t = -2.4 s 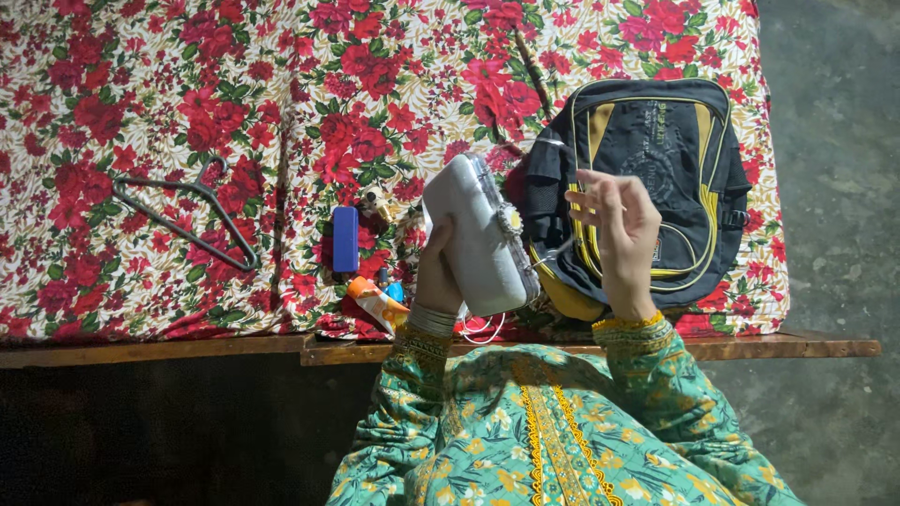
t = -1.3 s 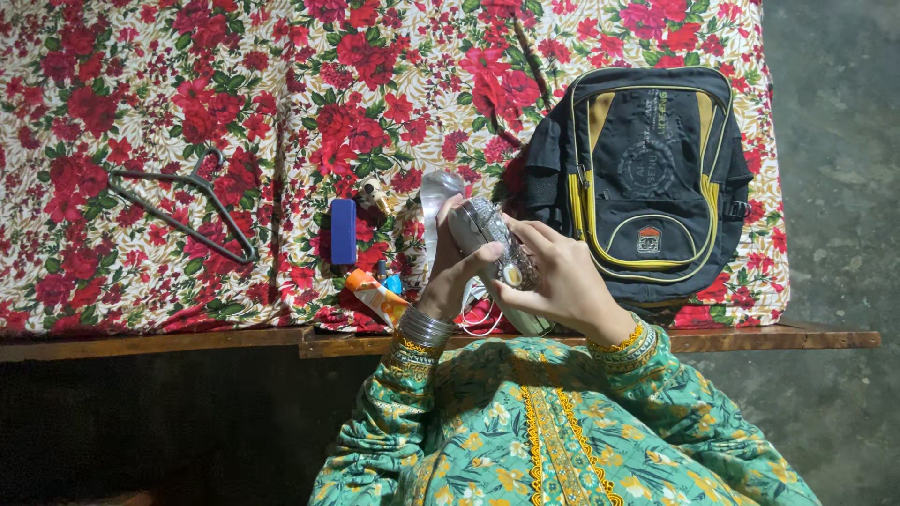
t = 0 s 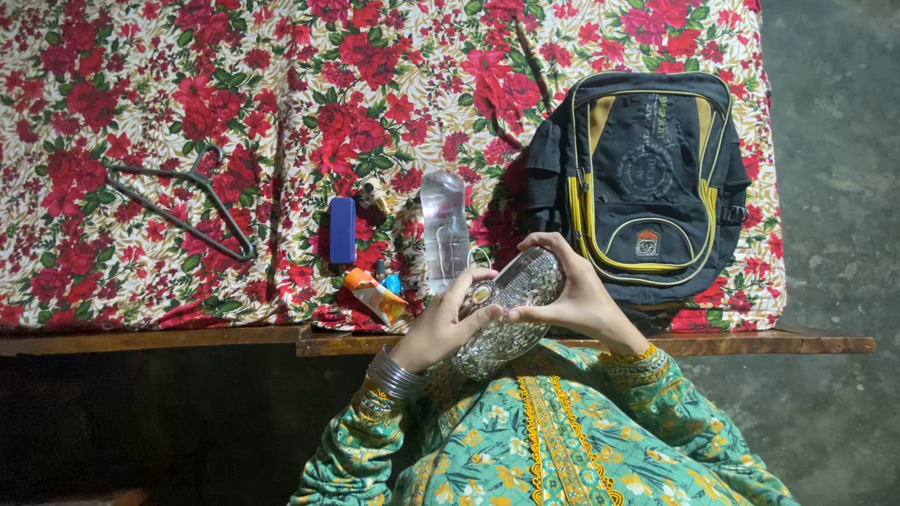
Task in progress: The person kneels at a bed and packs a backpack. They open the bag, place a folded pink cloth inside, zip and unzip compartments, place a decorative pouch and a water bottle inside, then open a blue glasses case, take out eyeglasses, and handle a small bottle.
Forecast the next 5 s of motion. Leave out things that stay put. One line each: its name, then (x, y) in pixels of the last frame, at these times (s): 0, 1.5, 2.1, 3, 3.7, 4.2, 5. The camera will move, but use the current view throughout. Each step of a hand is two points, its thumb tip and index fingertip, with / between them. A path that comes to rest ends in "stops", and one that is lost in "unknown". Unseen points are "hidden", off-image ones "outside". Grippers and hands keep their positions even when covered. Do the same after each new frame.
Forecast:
silver rhinestone clutch purse: (506, 311) (498, 262) (528, 267) (498, 231) (509, 231) (505, 231) (495, 249)
left hand: (501, 308)/(495, 273) (482, 278)/(495, 247) (486, 291)/(474, 204) (464, 234)/(493, 222) (484, 235)/(512, 220) (495, 240)/(507, 221) (469, 238)/(532, 258)
right hand: (511, 318)/(522, 248) (531, 269)/(533, 253) (539, 289)/(535, 274) (606, 222)/(551, 184) (530, 257)/(546, 216) (515, 247)/(542, 204) (537, 234)/(520, 200)

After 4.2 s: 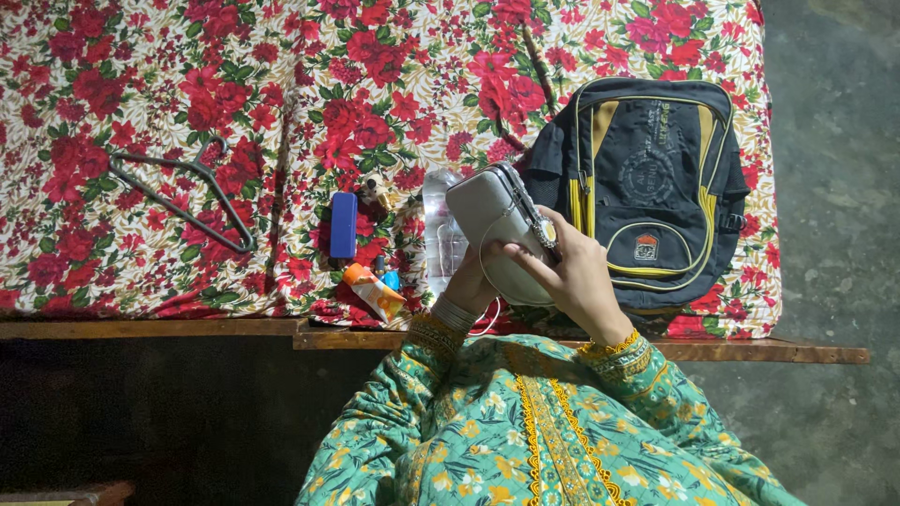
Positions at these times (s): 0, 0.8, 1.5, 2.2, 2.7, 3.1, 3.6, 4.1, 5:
silver rhinestone clutch purse: (502, 233) (492, 250) (491, 242) (518, 213) (538, 198) (602, 181) (715, 241) (739, 323) (609, 209)
black and yellow backpack: (640, 197) (640, 197) (640, 197) (640, 197) (640, 197) (631, 188) (606, 190) (629, 188) (633, 178)
left hand: (492, 242)/(505, 223) (467, 239)/(529, 260) (446, 216)/(431, 194) (487, 234)/(494, 210) (508, 219)/(518, 209) (545, 204)/(554, 201) (574, 294)/(581, 271) (610, 245)/(610, 244) (597, 138)/(603, 137)
right hand: (511, 248)/(539, 206) (534, 236)/(518, 203) (534, 243)/(569, 182) (557, 224)/(556, 210) (586, 200)/(565, 196) (648, 200)/(627, 195) (746, 278)/(733, 263) (764, 364)/(756, 344) (648, 224)/(636, 223)

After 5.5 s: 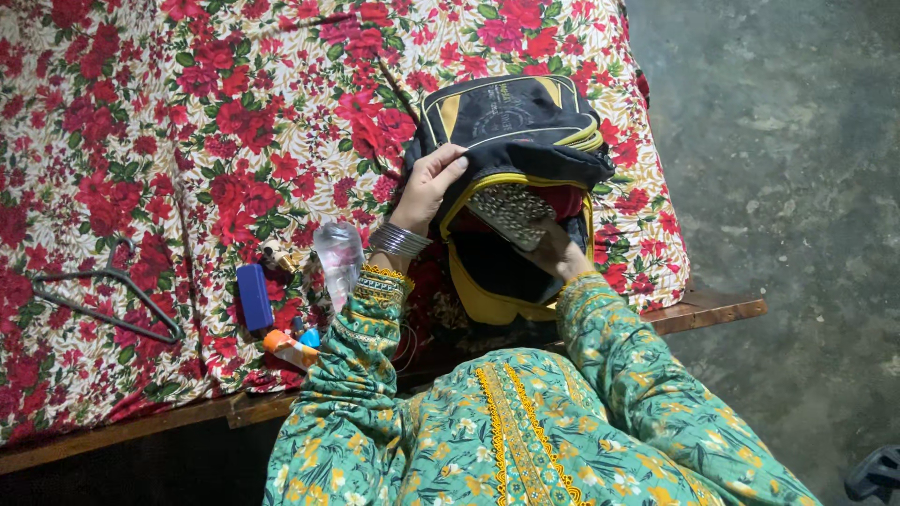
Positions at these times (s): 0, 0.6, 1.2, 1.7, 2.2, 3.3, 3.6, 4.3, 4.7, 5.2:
silver rhinestone clutch purse: (510, 214) (521, 249) (538, 280) hidden hidden hidden hidden (688, 299) (595, 305) (548, 265)
left hand: (465, 163)/(473, 162) (468, 175)/(476, 174) (474, 277)/(479, 270) (500, 284)/(500, 260) (469, 197)/(463, 187) (484, 248)/(482, 239) (480, 233)/(479, 220) (466, 179)/(462, 172) (440, 147)/(439, 140) (469, 229)/(475, 227)
right hand: (533, 220)/(520, 213) (548, 247)/(541, 243) (540, 247)/(533, 243) (531, 244)/(524, 241) (528, 241)/(523, 239) (533, 247)/(527, 249) (548, 255)/(543, 256) (754, 302)/(733, 285) (653, 284)/(641, 276) (588, 250)/(577, 256)

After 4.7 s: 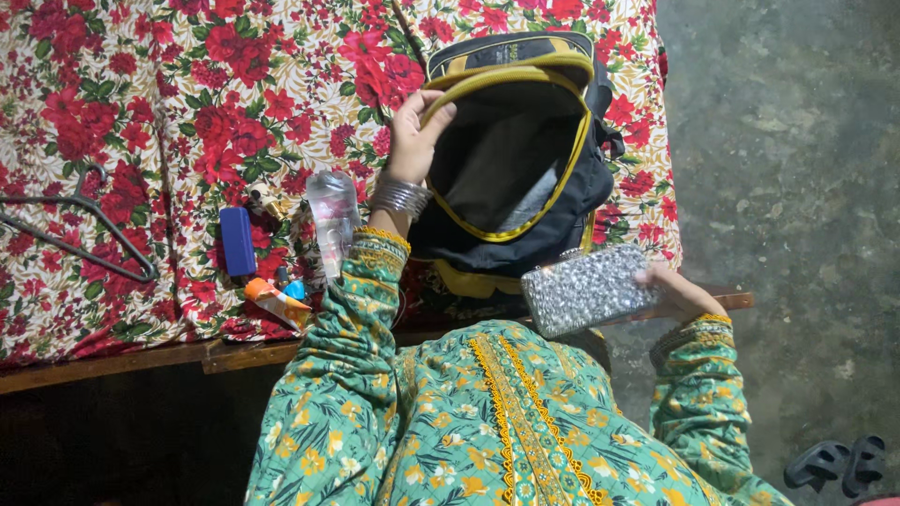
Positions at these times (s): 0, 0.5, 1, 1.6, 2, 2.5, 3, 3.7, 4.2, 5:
silver rhinestone clutch purse: (588, 290) (544, 246) (566, 265) (592, 286) (528, 224) (531, 229) hidden hidden hidden hidden
clear water bottle with red cap: (336, 231) (336, 231) (336, 231) (336, 231) (336, 231) (336, 231) (336, 231) (336, 231) (336, 231) (309, 249)
left hand: (453, 107)/(452, 99) (473, 199)/(479, 197) (474, 268)/(485, 235) (493, 188)/(490, 180) (450, 128)/(469, 120) (458, 168)/(467, 166) (487, 250)/(485, 242) (466, 252)/(474, 233) (391, 251)/(384, 229) (351, 291)/(308, 258)
right hand: (648, 274)/(637, 265) (587, 234)/(575, 239) (610, 254)/(590, 253) (637, 279)/(618, 269) (560, 224)/(555, 227) (553, 191)/(571, 177) (625, 210)/(595, 191) (493, 221)/(486, 204) (425, 233)/(414, 218) (371, 251)/(368, 213)

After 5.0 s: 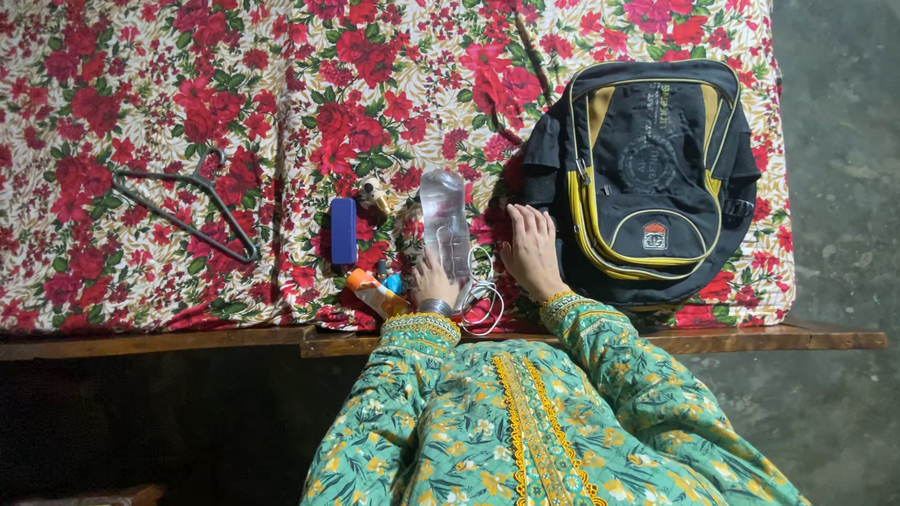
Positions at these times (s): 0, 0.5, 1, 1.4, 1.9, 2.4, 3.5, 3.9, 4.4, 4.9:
clear water bottle with red cap: (446, 236) (436, 234) (434, 221) (426, 213) (456, 218) (474, 210) (481, 235) stops
left hand: (461, 282)/(422, 245) (462, 266)/(420, 246) (458, 268)/(412, 253) (436, 249)/(406, 214) (475, 226)/(461, 207) (522, 188)/(499, 190) (512, 244)/(506, 236) (525, 248)/(529, 238) (534, 229)/(515, 221) (528, 245)/(541, 223)
right hand: (506, 243)/(512, 204) (500, 244)/(508, 206) (505, 243)/(513, 207) (486, 235)/(485, 204) (461, 253)/(469, 193) (476, 223)/(487, 189) (475, 257)/(485, 220) (478, 253)/(495, 208) stops

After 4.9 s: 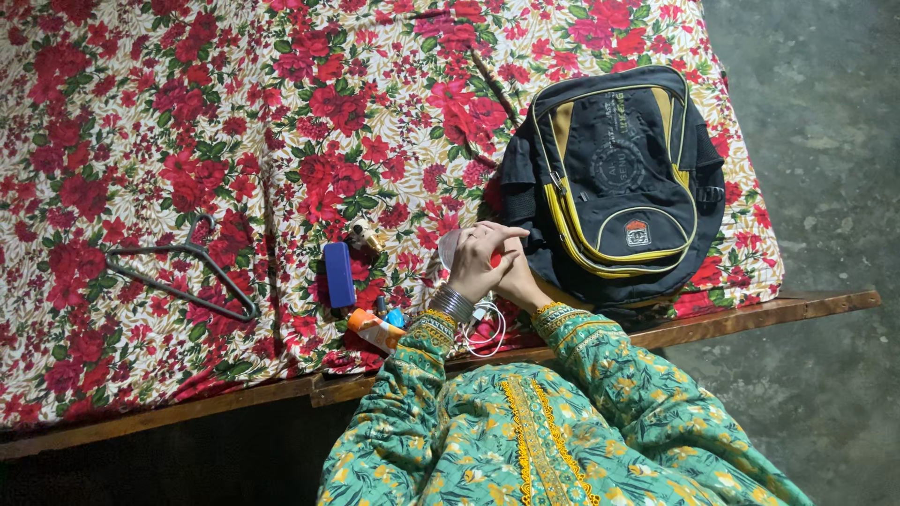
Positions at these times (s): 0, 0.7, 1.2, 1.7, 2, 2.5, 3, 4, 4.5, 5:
clear water bottle with red cap: (468, 252) (468, 252) (468, 255) (490, 255) (482, 262) (486, 288) (504, 284) (565, 275) (571, 287) (577, 299)
left hand: (516, 256)/(525, 234) (520, 243)/(501, 233) (513, 257)/(525, 242) (466, 227)/(461, 214) (448, 259)/(467, 283) (486, 254)/(493, 258) (485, 258)/(498, 261) (549, 261)/(543, 260) (557, 266)/(557, 266) (561, 277)/(557, 283)
right hand: (470, 269)/(482, 224) (478, 259)/(481, 231) (474, 276)/(487, 236) (485, 259)/(490, 239) (488, 274)/(506, 232) (503, 355)/(529, 287) (558, 324)/(563, 291) (615, 334)/(611, 283) (606, 296)/(582, 298) (596, 297)/(578, 295)

